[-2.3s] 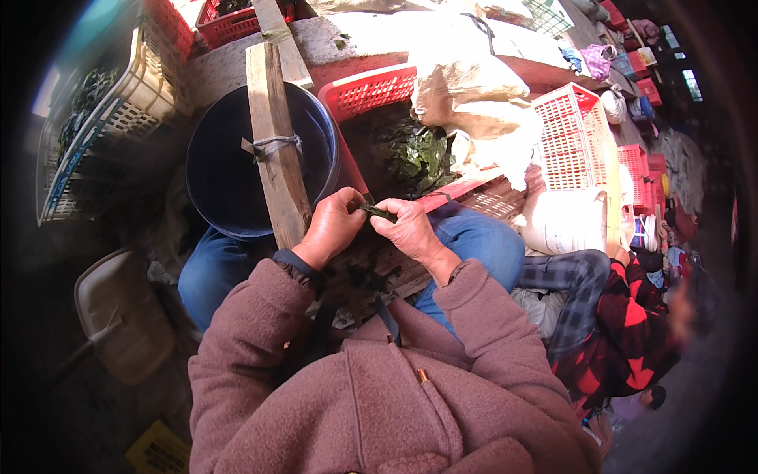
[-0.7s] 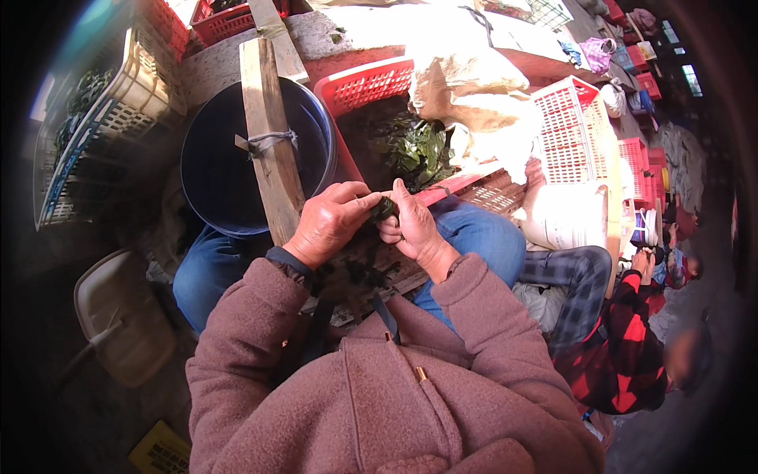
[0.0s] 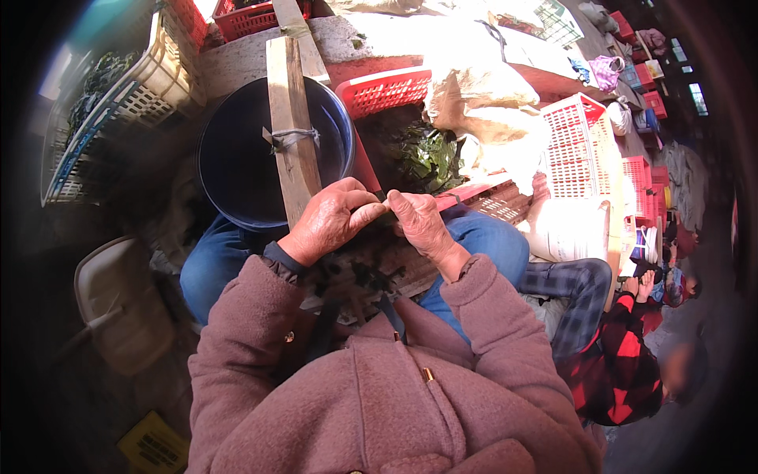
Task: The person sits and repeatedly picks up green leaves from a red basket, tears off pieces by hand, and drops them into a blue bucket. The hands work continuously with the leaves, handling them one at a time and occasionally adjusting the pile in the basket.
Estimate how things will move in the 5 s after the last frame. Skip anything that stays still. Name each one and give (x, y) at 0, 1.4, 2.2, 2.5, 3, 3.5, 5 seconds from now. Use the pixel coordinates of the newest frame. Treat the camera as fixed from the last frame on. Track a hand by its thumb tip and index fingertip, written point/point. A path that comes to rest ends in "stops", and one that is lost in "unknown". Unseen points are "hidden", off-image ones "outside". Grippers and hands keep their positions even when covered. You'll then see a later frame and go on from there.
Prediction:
small dark green leaf strip: (386, 209) (250, 147) hidden hidden hidden hidden hidden
long green leaf strip: hidden hidden hidden (422, 151) (422, 129) (375, 169) (365, 145)
left hand: (378, 210)/(373, 203) (250, 157)/(251, 146) (339, 177)/(351, 167) (355, 179)/(370, 175) (381, 157)/(399, 172) (366, 157)/(378, 164) (366, 142)/(373, 142)
right hand: (391, 194)/(385, 208) (409, 122)/(403, 117) (410, 157)/(414, 155) (422, 143)/(416, 138) (433, 126)/(418, 124) (451, 149)/(453, 150) (545, 98)/(535, 91)

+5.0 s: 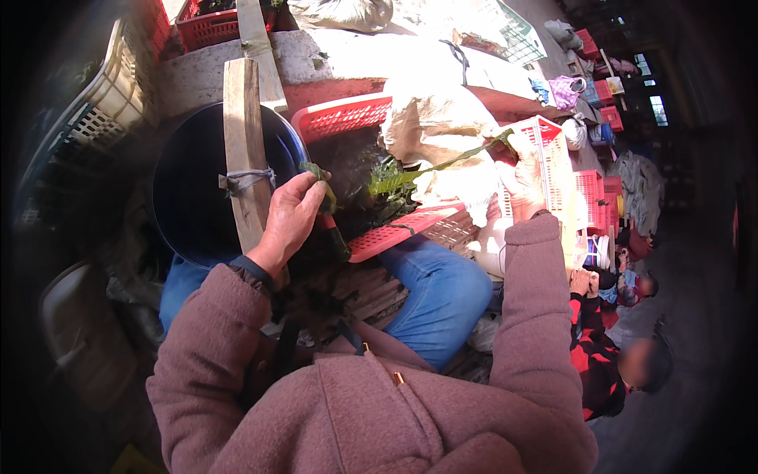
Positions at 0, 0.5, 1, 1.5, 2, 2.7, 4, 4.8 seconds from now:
long green leaf strip: (322, 187) (321, 137) (423, 119) (396, 213) (384, 228) (385, 228) (397, 215) (429, 199)
narrow green leaf strip: (444, 164) (464, 171) (536, 214) hidden hidden hidden hidden hidden
left hand: (324, 185)/(331, 183) (318, 131)/(327, 119) (438, 129)/(443, 99) (388, 218)/(392, 182) (368, 212)/(365, 192) (372, 224)/(373, 203) (385, 225)/(390, 215) (410, 215)/(408, 201)
right hand: (509, 138)/(499, 130) (496, 152)/(495, 131) (575, 184)/(558, 159) (424, 200)/(420, 184) (418, 206)/(412, 201) (404, 213)/(399, 206) (416, 204)/(410, 194) (452, 191)/(437, 186)

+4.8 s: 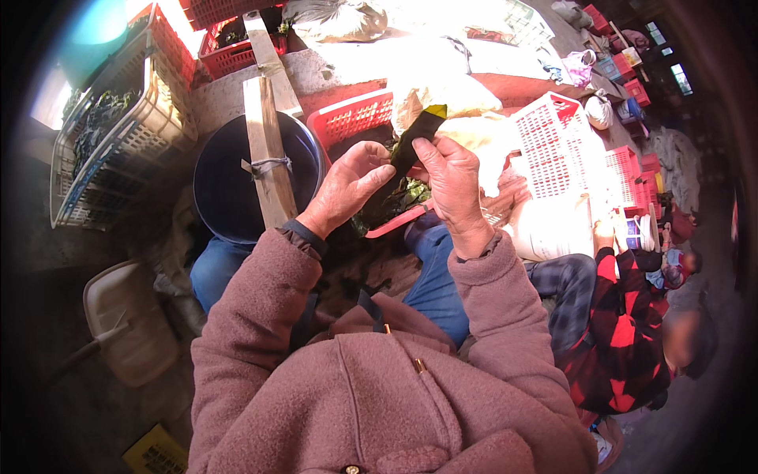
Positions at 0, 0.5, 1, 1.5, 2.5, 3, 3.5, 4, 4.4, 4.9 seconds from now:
long green leaf strip: (403, 154) (403, 179) (384, 218) (362, 194) (349, 198) (346, 177) (350, 205) (350, 211) (336, 206) (339, 201)
left hand: (389, 170)/(390, 161) (377, 196)/(376, 199) (355, 185)/(362, 189) (365, 227)/(368, 225) (337, 205)/(341, 191) (308, 169)/(315, 170) (342, 189)/(343, 179) (341, 224)/(334, 218) (315, 185)/(342, 204) (331, 203)/(341, 211)
right hand: (417, 142)/(406, 142) (446, 144)/(424, 135) (413, 188)/(401, 189) (363, 185)/(364, 184) (353, 193)/(349, 195) (379, 155)/(369, 185) (350, 193)/(349, 197) (358, 196)/(360, 200) (346, 209)/(340, 195) (346, 200)/(346, 196)

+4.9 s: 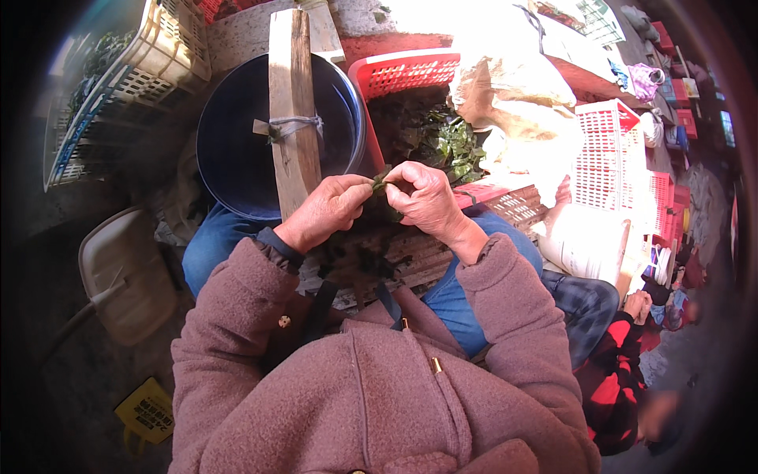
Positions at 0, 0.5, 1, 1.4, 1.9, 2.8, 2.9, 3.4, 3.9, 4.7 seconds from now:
long green leaf strip: (379, 186) (375, 184) (359, 197) (327, 188) (279, 139) (380, 119) (371, 117) (387, 118) (423, 109) (393, 148)
left hand: (368, 188)/(379, 199) (364, 192)/(374, 199) (337, 197)/(347, 209) (310, 194)/(317, 192) (263, 146)/(266, 150) (321, 163)/(318, 150) (347, 154)/(343, 133) (385, 137)/(394, 118) (364, 129)/(370, 131) (390, 168)/(400, 167)
right hand: (388, 186)/(389, 181) (426, 135)/(430, 141) (369, 207)/(363, 201) (326, 199)/(329, 199) (289, 136)/(297, 146) (391, 94)/(385, 81) (383, 103)/(375, 84) (394, 109)/(364, 104) (476, 79)/(449, 67) (403, 131)/(390, 133)

